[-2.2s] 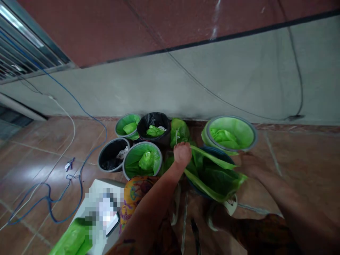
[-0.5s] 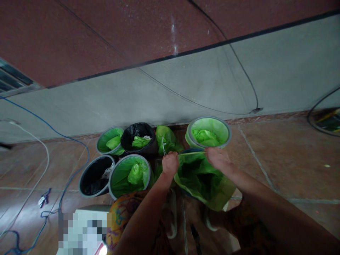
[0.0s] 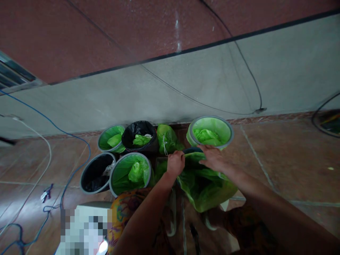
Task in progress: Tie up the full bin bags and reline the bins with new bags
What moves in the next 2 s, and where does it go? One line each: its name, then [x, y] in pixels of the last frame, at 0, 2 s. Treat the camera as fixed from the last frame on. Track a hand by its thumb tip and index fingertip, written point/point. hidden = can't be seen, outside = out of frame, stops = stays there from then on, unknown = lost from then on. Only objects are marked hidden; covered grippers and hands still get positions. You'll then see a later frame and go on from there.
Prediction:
green bin liner: [205, 181] [200, 177]
left hand: [182, 156]/[184, 157] [193, 153]/[190, 151]
right hand: [201, 162]/[197, 147] [208, 151]/[208, 154]

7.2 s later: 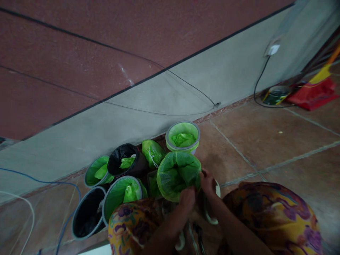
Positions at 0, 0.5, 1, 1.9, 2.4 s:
left hand: [196, 192]/[197, 192] [195, 193]/[191, 181] [164, 180]/[163, 177] [162, 173]/[154, 170] [162, 150]/[165, 152]
right hand: [201, 172]/[200, 169] [198, 172]/[202, 168] [198, 166]/[198, 165] [201, 142]/[200, 141] [191, 149]/[192, 152]

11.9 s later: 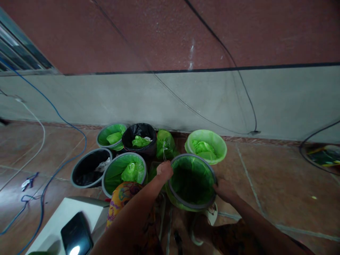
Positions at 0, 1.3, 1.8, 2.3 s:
left hand: [170, 168]/[169, 167] [171, 172]/[170, 171] [170, 172]/[170, 171] [172, 176]/[171, 174]

